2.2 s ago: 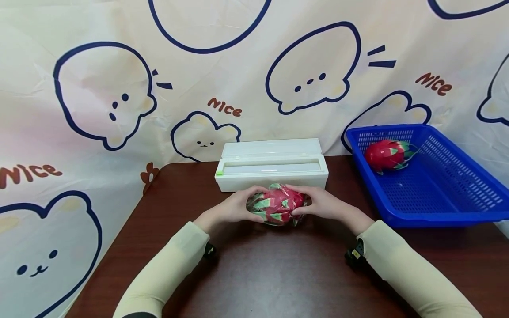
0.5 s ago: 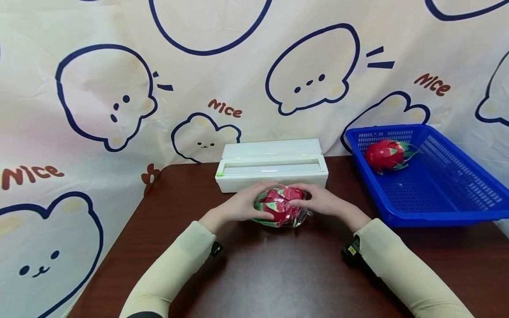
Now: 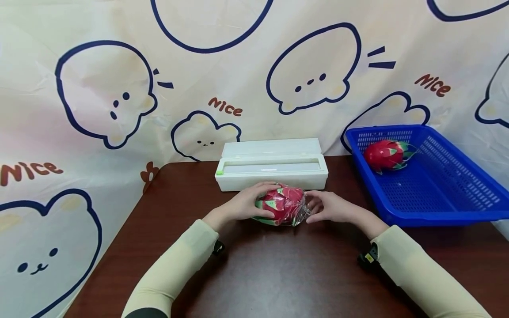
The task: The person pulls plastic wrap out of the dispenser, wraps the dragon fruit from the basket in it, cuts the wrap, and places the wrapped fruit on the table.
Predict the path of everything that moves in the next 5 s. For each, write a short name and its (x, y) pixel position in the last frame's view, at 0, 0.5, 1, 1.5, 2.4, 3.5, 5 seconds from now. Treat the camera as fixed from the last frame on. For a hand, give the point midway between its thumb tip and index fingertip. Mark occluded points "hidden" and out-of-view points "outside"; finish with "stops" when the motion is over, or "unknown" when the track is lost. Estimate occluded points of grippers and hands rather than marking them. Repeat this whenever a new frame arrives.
plastic-wrapped dragon fruit: (278, 206) (278, 206) (279, 206) (278, 206) (278, 206) (282, 206) (200, 197)
left hand: (273, 201) (272, 201) (273, 201) (272, 201) (273, 201) (279, 203) (198, 194)
right hand: (300, 206) (297, 199) (301, 199) (297, 199) (297, 201) (310, 202) (270, 190)

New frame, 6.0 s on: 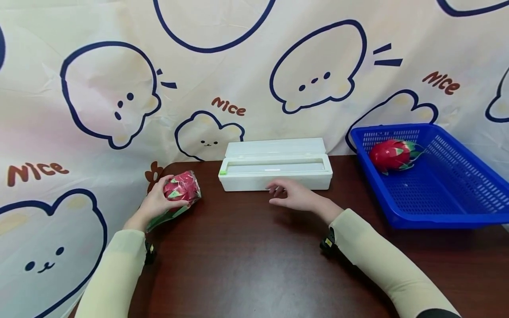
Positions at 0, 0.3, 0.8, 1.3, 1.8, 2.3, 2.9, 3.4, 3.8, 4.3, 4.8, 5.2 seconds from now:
left hand: (175, 188) (174, 187) (189, 176) (220, 169) (236, 167) (238, 172) (238, 170) (237, 168) (236, 167) (234, 163) (235, 162) (233, 156)
right hand: (262, 196) (267, 194) (278, 185) (290, 177) (300, 165) (300, 168) (301, 165) (303, 164) (304, 164) (304, 164) (305, 161) (305, 152)

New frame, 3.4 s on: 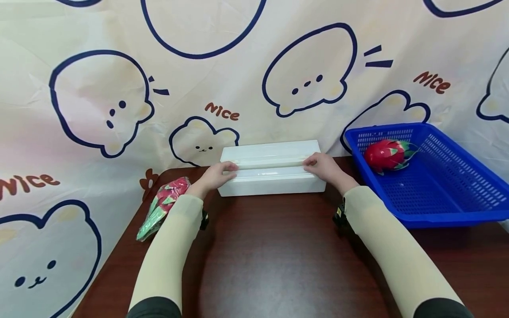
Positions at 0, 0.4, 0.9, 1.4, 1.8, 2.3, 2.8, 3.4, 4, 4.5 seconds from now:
sheet of clear plastic wrap: (270, 169) (270, 168) (270, 167) (270, 167) (270, 164) (269, 157) (267, 151) (266, 143) (265, 133) (264, 126)
left hand: (232, 172) (232, 171) (229, 168) (230, 167) (228, 160) (223, 150) (218, 139) (214, 124) (207, 105) (202, 92)
right hand: (298, 166) (299, 166) (300, 166) (300, 164) (300, 155) (300, 143) (301, 131) (304, 114) (304, 99) (305, 84)

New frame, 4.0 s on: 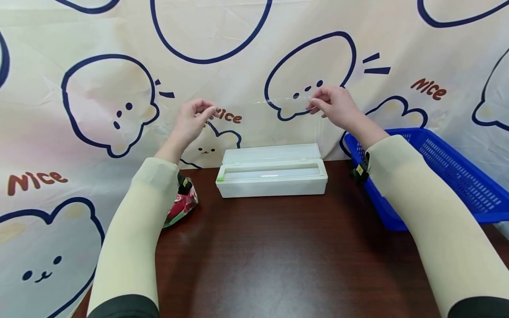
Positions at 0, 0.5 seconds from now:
left hand: (211, 108) (207, 95)
right hand: (305, 103) (305, 88)

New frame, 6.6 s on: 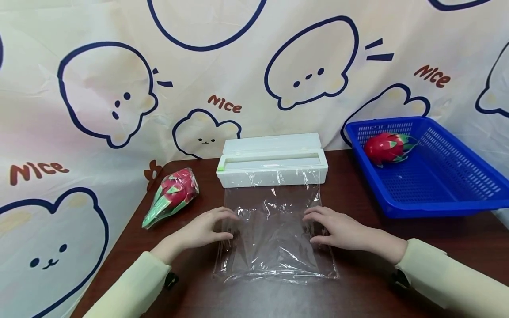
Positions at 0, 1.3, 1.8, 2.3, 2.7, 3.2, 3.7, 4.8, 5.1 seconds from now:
right hand: (301, 231) (310, 220) (330, 184) (358, 147) (387, 123) (390, 122) (374, 140) (374, 153) (376, 157)

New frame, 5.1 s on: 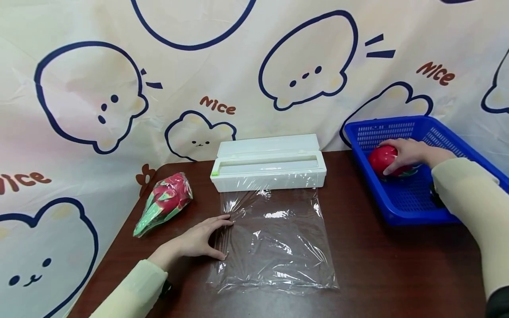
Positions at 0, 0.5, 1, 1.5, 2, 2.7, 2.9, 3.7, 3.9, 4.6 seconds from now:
bare red dragon fruit: (390, 160) (390, 161) (390, 161) (390, 160) (396, 148) (387, 133) (370, 136) (290, 176) (282, 183) (267, 206)
right hand: (377, 159) (378, 159) (376, 158) (377, 159) (384, 146) (374, 129) (358, 134) (281, 174) (273, 181) (257, 206)

